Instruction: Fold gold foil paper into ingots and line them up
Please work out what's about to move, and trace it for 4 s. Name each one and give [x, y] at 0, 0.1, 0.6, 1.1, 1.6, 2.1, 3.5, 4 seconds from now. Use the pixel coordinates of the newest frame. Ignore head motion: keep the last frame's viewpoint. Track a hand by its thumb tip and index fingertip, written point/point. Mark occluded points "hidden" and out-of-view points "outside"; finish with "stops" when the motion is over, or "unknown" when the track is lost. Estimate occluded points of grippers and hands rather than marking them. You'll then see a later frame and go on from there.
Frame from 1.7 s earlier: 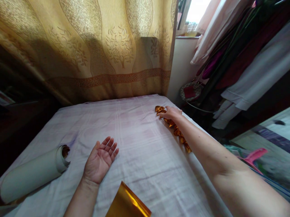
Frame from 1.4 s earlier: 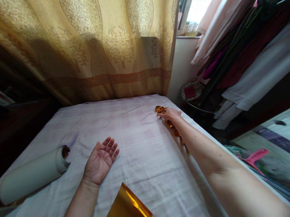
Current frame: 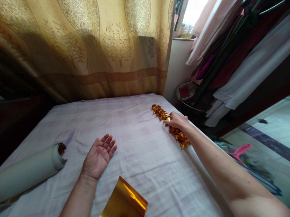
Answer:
right hand: [164, 121]/[170, 117] [164, 121]/[170, 117] [163, 121]/[168, 115] [168, 124]/[173, 121] [167, 124]/[173, 121] [165, 124]/[172, 121] [169, 127]/[175, 123] [173, 127]/[180, 123]

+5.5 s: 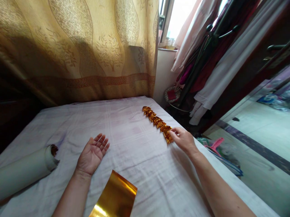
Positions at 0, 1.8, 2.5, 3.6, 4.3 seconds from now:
gold foil sheet with white backing: [116, 197] outside [124, 207] outside outside
left hand: [94, 140]/[100, 136] outside outside/[113, 201] outside/[117, 211] outside

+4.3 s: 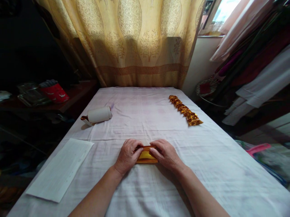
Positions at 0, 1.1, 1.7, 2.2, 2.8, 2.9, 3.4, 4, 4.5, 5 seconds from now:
gold foil sheet with white backing: [146, 155] [145, 151] [144, 150] stops
left hand: [141, 148]/[142, 148] [137, 143]/[136, 144] [135, 143]/[136, 141] [137, 143]/[138, 144] [140, 147]/[139, 146] [140, 147]/[139, 146] [141, 152]/[139, 145] [140, 153]/[139, 144] [145, 154]/[139, 145] [136, 155]/[137, 144]
right hand: [152, 148]/[150, 146] [155, 144]/[154, 149] [152, 141]/[150, 143] [152, 141]/[151, 140] [149, 142]/[149, 143] [147, 143]/[149, 144] [145, 152]/[147, 147] [155, 153]/[149, 145] [153, 154]/[148, 151] [152, 154]/[148, 151]

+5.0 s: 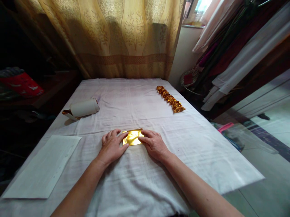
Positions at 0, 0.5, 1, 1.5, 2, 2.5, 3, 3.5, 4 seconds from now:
left hand: [126, 144]/[127, 134] [122, 144]/[126, 135] [122, 144]/[126, 134] [141, 152]/[142, 140] [128, 159]/[128, 145] [129, 145]/[127, 145] [128, 141]/[127, 143] [127, 138]/[124, 142] [127, 137]/[123, 142]
right hand: [141, 141]/[137, 139] [142, 140]/[137, 139] [127, 150]/[129, 136] [139, 151]/[140, 137] [138, 152]/[139, 137] [139, 146]/[139, 142] [141, 140]/[140, 142] [143, 136]/[144, 139] [143, 136]/[145, 139]

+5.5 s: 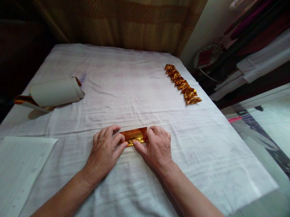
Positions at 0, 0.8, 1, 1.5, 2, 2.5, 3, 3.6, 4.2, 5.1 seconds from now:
left hand: [124, 142]/[122, 144] [138, 141]/[128, 136] [136, 141]/[126, 136] [121, 143]/[115, 141] [119, 143]/[118, 137] [120, 144]/[117, 147] [115, 142]/[111, 133] [137, 162]/[140, 144] [119, 148]/[118, 143] [119, 149]/[119, 140]
right hand: [135, 140]/[145, 139] [146, 137]/[147, 139] [146, 138]/[147, 139] [146, 137]/[146, 138] [147, 138]/[146, 128] [149, 139]/[147, 138] [152, 140]/[150, 143] [145, 146]/[143, 146] [142, 149]/[139, 143] [149, 138]/[144, 138]

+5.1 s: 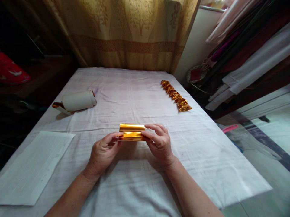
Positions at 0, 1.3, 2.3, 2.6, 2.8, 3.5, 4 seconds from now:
left hand: [121, 140]/[122, 136] [125, 140]/[121, 143] [123, 140]/[124, 137] [125, 140]/[124, 139] [129, 141]/[125, 139] [125, 141]/[124, 139] [120, 141]/[124, 139]
right hand: [145, 135]/[141, 134] [141, 137]/[143, 141] [141, 136]/[143, 135] [140, 137]/[141, 137] [135, 139]/[141, 137] [144, 138]/[141, 137] [145, 137]/[140, 137]

